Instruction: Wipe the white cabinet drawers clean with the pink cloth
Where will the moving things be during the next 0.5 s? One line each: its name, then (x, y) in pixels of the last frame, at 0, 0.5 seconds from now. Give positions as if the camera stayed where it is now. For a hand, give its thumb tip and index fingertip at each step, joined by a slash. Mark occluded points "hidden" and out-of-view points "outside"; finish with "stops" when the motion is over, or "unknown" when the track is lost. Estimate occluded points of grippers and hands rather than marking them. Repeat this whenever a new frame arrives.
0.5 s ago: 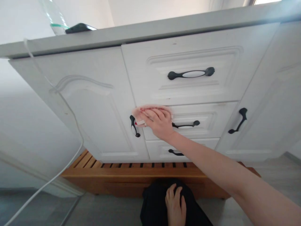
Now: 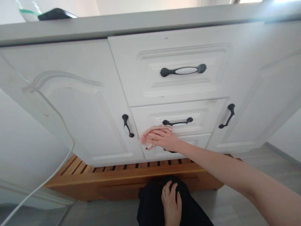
pink cloth: (153, 137) (201, 132)
left hand: (174, 193)/(176, 184) (174, 176)/(173, 162)
right hand: (155, 141)/(146, 140) (204, 136)/(196, 132)

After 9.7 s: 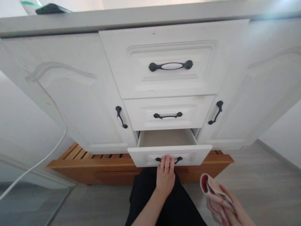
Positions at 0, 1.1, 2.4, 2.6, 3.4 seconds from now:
pink cloth: hidden (155, 136) (172, 153) (144, 135) (162, 152)
white drawer with black handle: (169, 157) (165, 139) stops
left hand: (170, 169)/(173, 159) (162, 177)/(163, 167) stops

